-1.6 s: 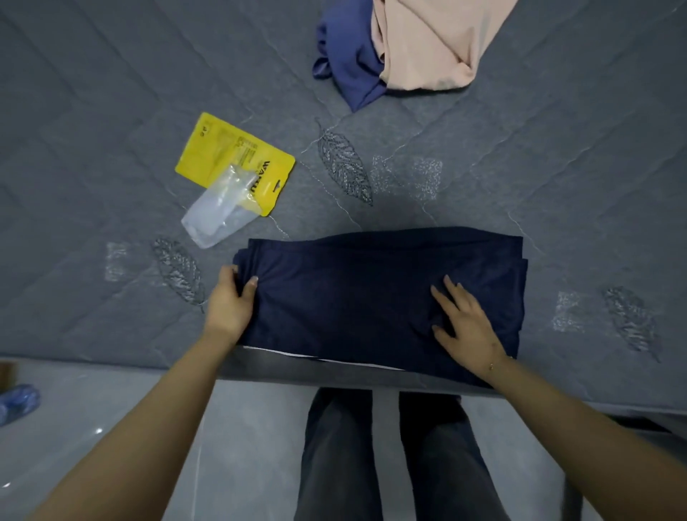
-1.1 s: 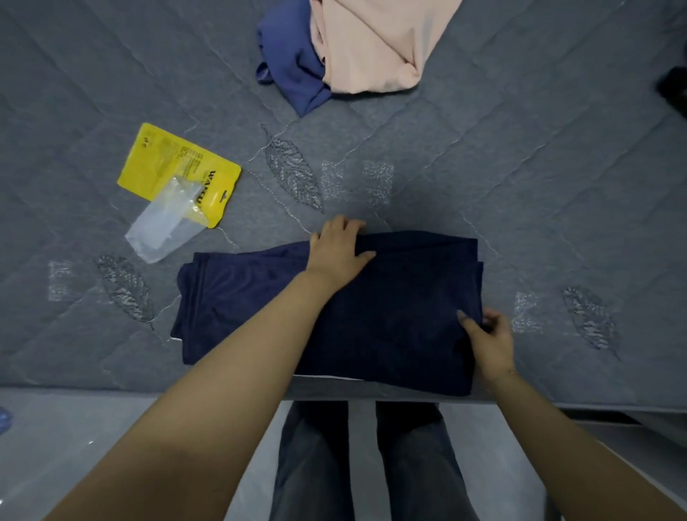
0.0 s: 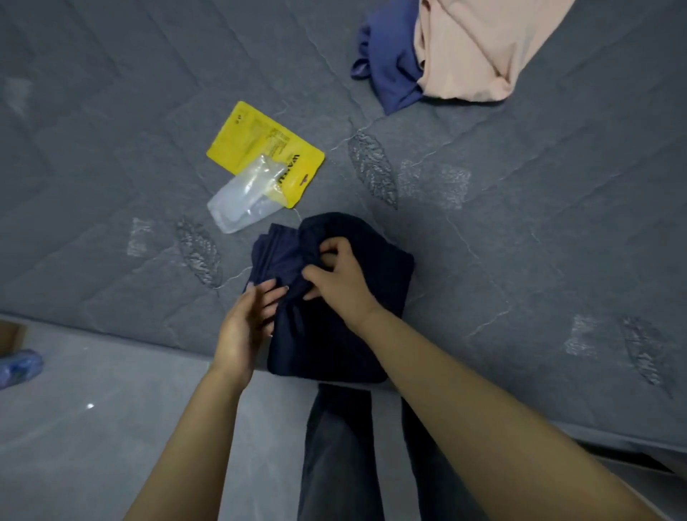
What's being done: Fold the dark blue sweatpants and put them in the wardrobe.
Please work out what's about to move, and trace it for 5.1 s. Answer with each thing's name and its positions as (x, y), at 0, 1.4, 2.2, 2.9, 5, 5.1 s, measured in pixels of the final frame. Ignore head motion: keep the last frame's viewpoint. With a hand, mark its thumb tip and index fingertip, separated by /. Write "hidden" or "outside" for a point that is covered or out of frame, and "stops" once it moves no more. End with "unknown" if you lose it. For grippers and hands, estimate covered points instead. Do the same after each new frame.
dark blue sweatpants: (335, 306) (288, 446) hidden hidden hidden hidden
left hand: (256, 283)/(281, 280) outside/(202, 517) unknown
right hand: (305, 270)/(315, 253) (362, 434)/(336, 335) unknown

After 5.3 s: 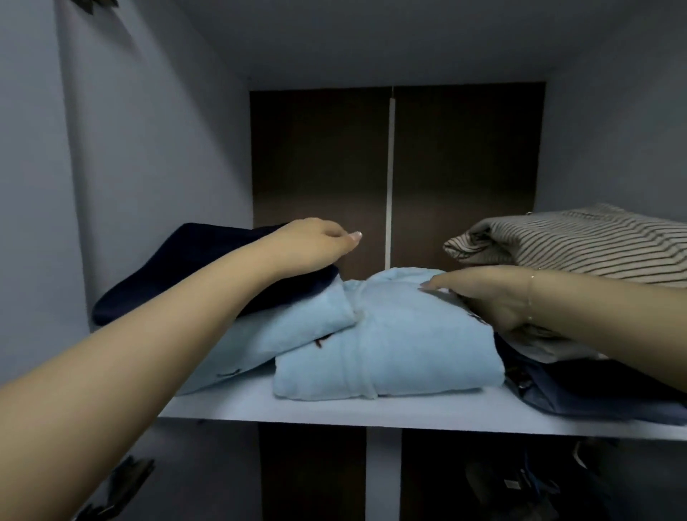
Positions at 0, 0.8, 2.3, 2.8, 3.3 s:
beige striped garment: (585, 245) (642, 272) hidden hidden (423, 277)
left hand: (366, 228)/(356, 244) (592, 242)/(535, 247) unknown
right hand: (423, 288)/(429, 304) outside unknown

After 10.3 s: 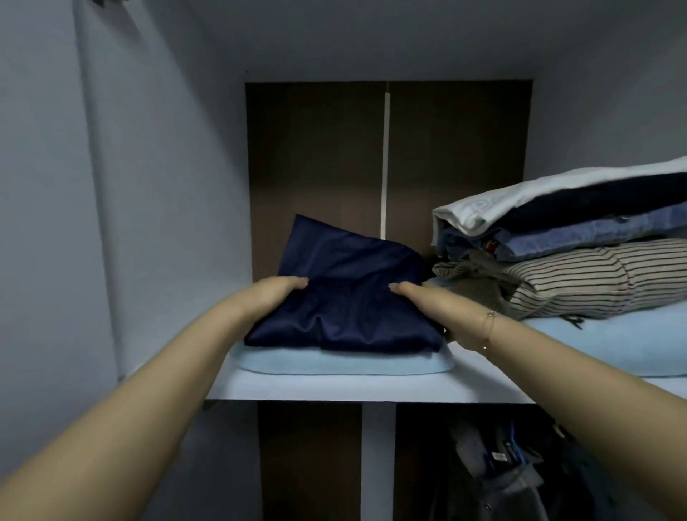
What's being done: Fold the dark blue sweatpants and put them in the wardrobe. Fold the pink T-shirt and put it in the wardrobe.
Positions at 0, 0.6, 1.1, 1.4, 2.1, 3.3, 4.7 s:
dark blue sweatpants: (346, 292) (410, 303) (410, 303) hidden hidden hidden hidden
flat light blue fleece garment: (343, 361) (408, 363) (408, 363) hidden hidden hidden hidden
left hand: (311, 283)/(310, 293) (359, 319)/(340, 269) unknown
right hand: (385, 281)/(397, 289) (444, 340)/(455, 277) unknown

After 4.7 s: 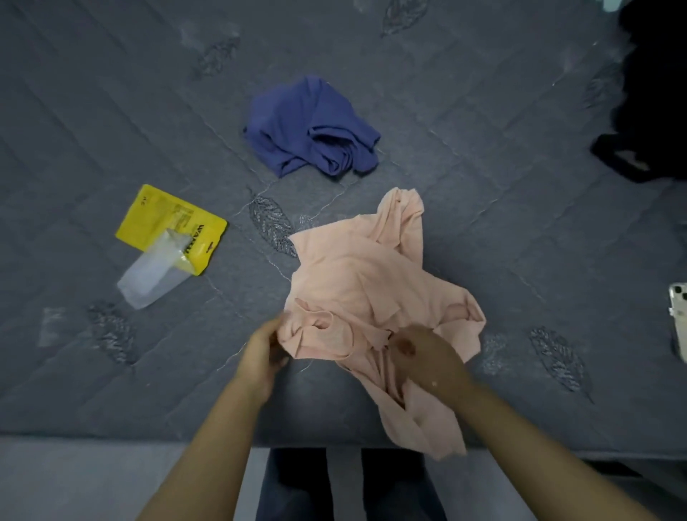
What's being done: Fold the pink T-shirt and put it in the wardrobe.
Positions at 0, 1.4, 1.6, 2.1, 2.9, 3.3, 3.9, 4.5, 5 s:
pink T-shirt: (376, 306) outside hidden hidden (446, 310) (443, 308) (453, 314) (471, 358) (457, 286)

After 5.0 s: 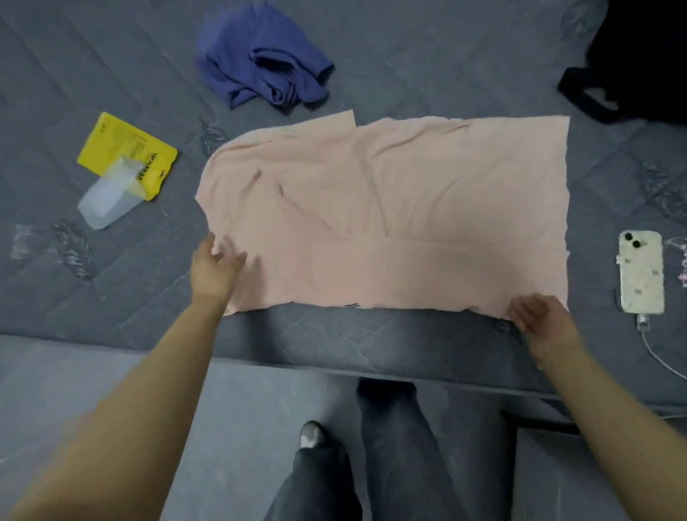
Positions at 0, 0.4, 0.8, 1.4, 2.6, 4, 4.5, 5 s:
pink T-shirt: (386, 215) (379, 212) (376, 217) (363, 213) (374, 210) (389, 246) (359, 237) (343, 250)
left hand: (245, 254)/(219, 239) (229, 285)/(231, 288) (197, 307)/(185, 299) (261, 197)/(248, 187) (272, 199)/(283, 193) (324, 162)/(321, 143) (263, 163)/(256, 163) (226, 226)/(217, 234)
right hand: (526, 292)/(527, 298) (519, 279)/(505, 280) (519, 323)/(505, 331) (270, 234)/(286, 206) (351, 245)/(342, 238) (426, 229)/(424, 227) (327, 205)/(337, 202) (313, 221)/(323, 222)

